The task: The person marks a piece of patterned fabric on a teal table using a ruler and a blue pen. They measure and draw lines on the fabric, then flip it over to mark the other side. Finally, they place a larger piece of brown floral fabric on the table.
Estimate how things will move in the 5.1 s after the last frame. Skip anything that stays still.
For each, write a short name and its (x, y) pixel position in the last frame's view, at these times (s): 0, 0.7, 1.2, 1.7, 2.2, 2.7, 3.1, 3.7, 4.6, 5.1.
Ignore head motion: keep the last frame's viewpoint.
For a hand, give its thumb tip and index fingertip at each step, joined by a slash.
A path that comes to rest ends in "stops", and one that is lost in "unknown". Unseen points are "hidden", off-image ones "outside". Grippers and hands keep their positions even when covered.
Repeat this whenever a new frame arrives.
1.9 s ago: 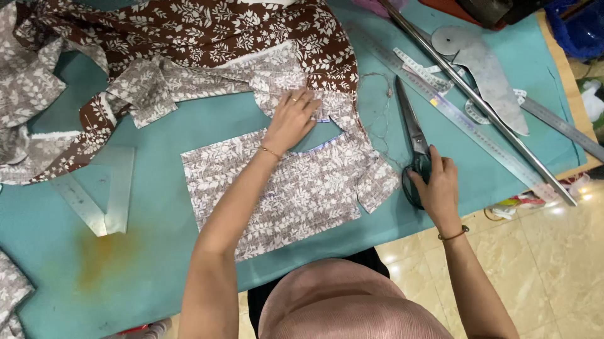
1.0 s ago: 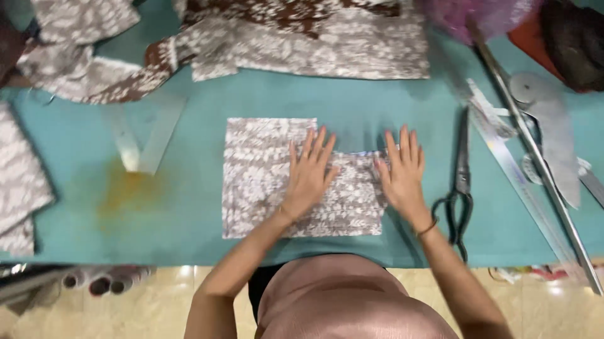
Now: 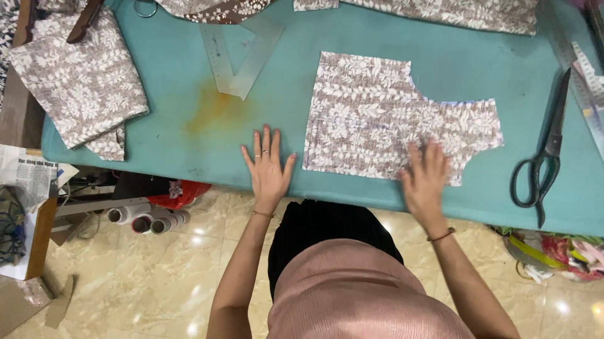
long clear ruler: (587, 104) (587, 104) (587, 104) (587, 104) (587, 104) (587, 104) (587, 104) (587, 104) (568, 130) (601, 70)
blue pen: hidden hidden hidden hidden hidden (570, 128) (556, 114) (564, 127) (581, 133) (581, 153)
left hand: (294, 154)/(274, 131) (294, 171)/(304, 161) (301, 174)/(306, 165) (355, 166)/(345, 147) (387, 187)/(386, 155) (401, 185)/(400, 155) (400, 184)/(397, 154) (403, 151)/(390, 120) (347, 144)/(327, 119) (260, 135)/(241, 114)
right hand: (404, 168)/(416, 142) (331, 189)/(334, 163) (334, 190)/(335, 163) (393, 170)/(390, 148) (514, 150)/(541, 134) (565, 153)/(578, 140) (563, 132)/(573, 130) (570, 145)/(577, 141) (545, 143)/(567, 144) (569, 142)/(581, 142)

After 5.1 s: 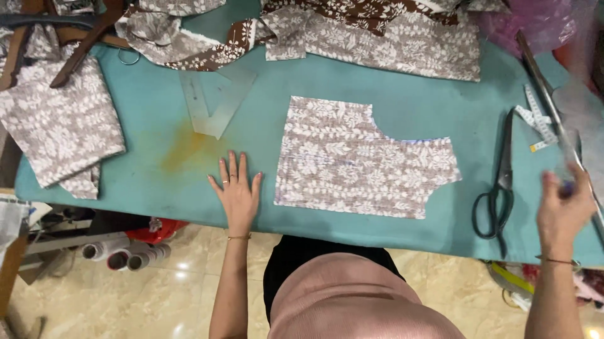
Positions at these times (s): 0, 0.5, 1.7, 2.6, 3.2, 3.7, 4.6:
cut floral fabric bodice piece: (361, 162) (361, 162) (361, 162) (356, 146) (353, 172) (357, 174) (351, 163)
long clear ruler: (576, 122) (311, 158) (315, 148) (321, 152) (316, 153) (314, 152) (264, 141)
blue pen: (566, 188) (343, 165) (388, 174) (364, 129) (344, 150) (344, 158) (351, 155)
left hand: (260, 174)/(241, 154) (281, 188)/(274, 161) (286, 185)/(281, 157) (325, 159)/(284, 151) (323, 163)/(283, 154) (317, 162)/(290, 147) (323, 178)/(306, 149)
right hand: (554, 177)/(564, 177) (323, 177)/(324, 154) (368, 172)/(384, 158) (357, 134)/(363, 114) (340, 168)/(332, 161) (344, 162)/(326, 155) (341, 161)/(330, 141)

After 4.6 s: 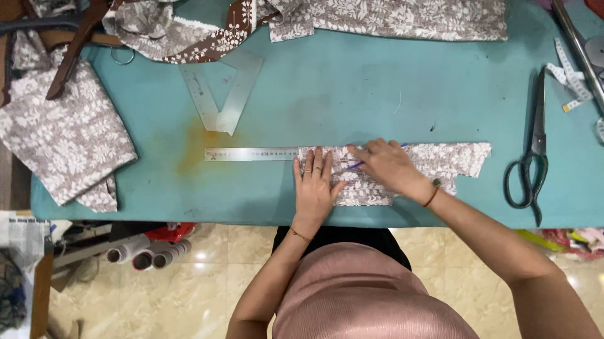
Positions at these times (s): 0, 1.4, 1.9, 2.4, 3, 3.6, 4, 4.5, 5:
blue pen: (376, 156) (318, 118) (357, 118) (354, 119) (348, 114) (360, 113) (396, 111) (423, 154) (412, 165)
left hand: (346, 181)/(326, 152) (349, 199)/(334, 158) (348, 201)/(336, 158) (351, 204)/(344, 161) (350, 205)/(344, 162) (350, 204)/(344, 161) (350, 206)/(343, 165) (337, 206)/(343, 199) (344, 206)/(344, 198)
right hand: (365, 162)/(352, 142) (313, 120)/(316, 127) (351, 122)/(353, 130) (349, 121)/(351, 129) (346, 126)/(350, 128) (355, 124)/(358, 130) (392, 120)/(387, 121) (414, 166)/(423, 150) (410, 183)/(412, 159)

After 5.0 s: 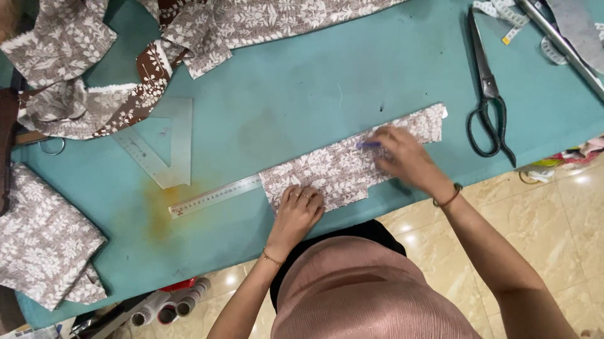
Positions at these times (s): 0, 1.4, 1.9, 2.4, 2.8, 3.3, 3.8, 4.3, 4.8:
cut floral fabric bodice piece: (347, 162) (344, 149) (347, 146) (347, 146) (345, 145) (313, 150) (302, 152) (299, 150) (297, 154)
long clear ruler: (257, 181) (317, 166) (321, 161) (343, 184) (344, 189) (346, 198) stops
blue pen: (372, 145) (362, 144) (384, 203) (380, 234) (443, 128) (373, 157) (345, 171) (329, 181) (333, 183)
left hand: (322, 207)/(319, 199) (290, 102)/(290, 89) (302, 165)/(282, 140) (344, 184)/(331, 143) (347, 187)/(331, 145) (344, 186)/(330, 148) (337, 185)/(341, 167) (312, 202)/(312, 183) (320, 167)/(334, 157)
right hand: (377, 162)/(370, 139) (362, 158)/(363, 138) (376, 205)/(380, 197) (373, 233)/(381, 226) (418, 132)/(447, 129) (368, 155)/(369, 150) (347, 173)/(344, 157) (345, 182)/(339, 160) (349, 183)/(341, 162)

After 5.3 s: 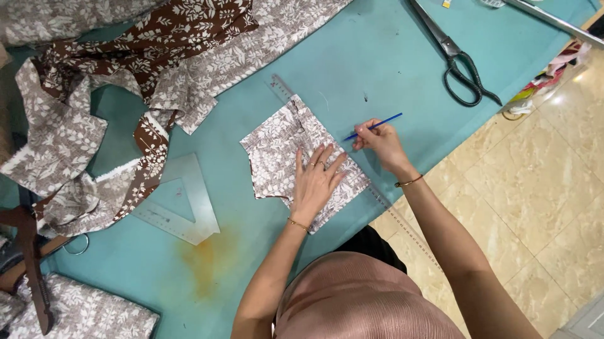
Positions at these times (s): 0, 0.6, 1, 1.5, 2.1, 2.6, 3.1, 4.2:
cut floral fabric bodice piece: (302, 158) (302, 157) (301, 157) (298, 159) (305, 164) (326, 151) (309, 143) (302, 153)
long clear ruler: (366, 183) (366, 183) (366, 183) (366, 183) (363, 177) (379, 170) (387, 173) (403, 118)
blue pen: (374, 126) (367, 126) (367, 125) (402, 147) (394, 210) (413, 206) (423, 208) (457, 172)
left hand: (342, 172)/(343, 154) (346, 175)/(343, 155) (346, 175)/(343, 155) (336, 165)/(328, 142) (319, 147)/(297, 137) (312, 149)/(304, 149) (261, 160)/(248, 162) (313, 186)/(294, 164)
right hand: (363, 123)/(359, 131) (351, 127)/(356, 133) (351, 128)/(356, 133) (400, 156)/(399, 161) (381, 208)/(386, 218) (400, 206)/(401, 208) (408, 209)/(409, 218) (432, 172)/(440, 156)

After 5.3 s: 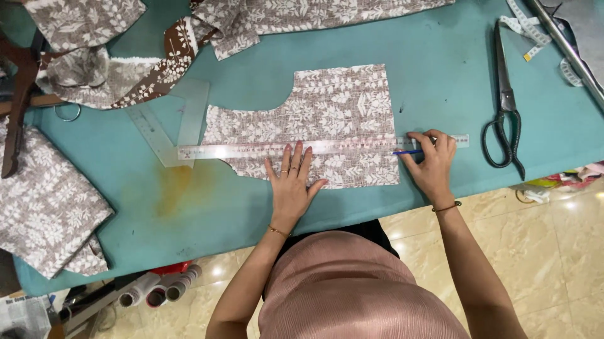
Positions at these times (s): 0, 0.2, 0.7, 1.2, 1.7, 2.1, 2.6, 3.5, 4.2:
long clear ruler: (324, 147) (325, 146) (325, 146) (325, 145) (325, 145) (326, 145) (325, 146) (345, 122) (367, 128)
blue pen: (412, 152) (414, 151) (412, 148) (418, 134) (328, 134) (325, 137) (428, 133) (428, 141) (447, 193)
left hand: (326, 181)/(309, 150) (326, 181)/(309, 150) (326, 179)/(310, 151) (326, 176)/(310, 150) (325, 175)/(309, 148) (326, 175)/(309, 148) (325, 176)/(310, 150) (250, 178)/(247, 167) (261, 174)/(255, 165)
right hand: (400, 153)/(411, 136) (401, 154)/(413, 135) (401, 152)/(415, 132) (412, 127)/(400, 123) (319, 135)/(319, 135) (316, 137)/(316, 137) (415, 132)/(415, 132) (414, 145)/(425, 141) (431, 186)/(432, 192)

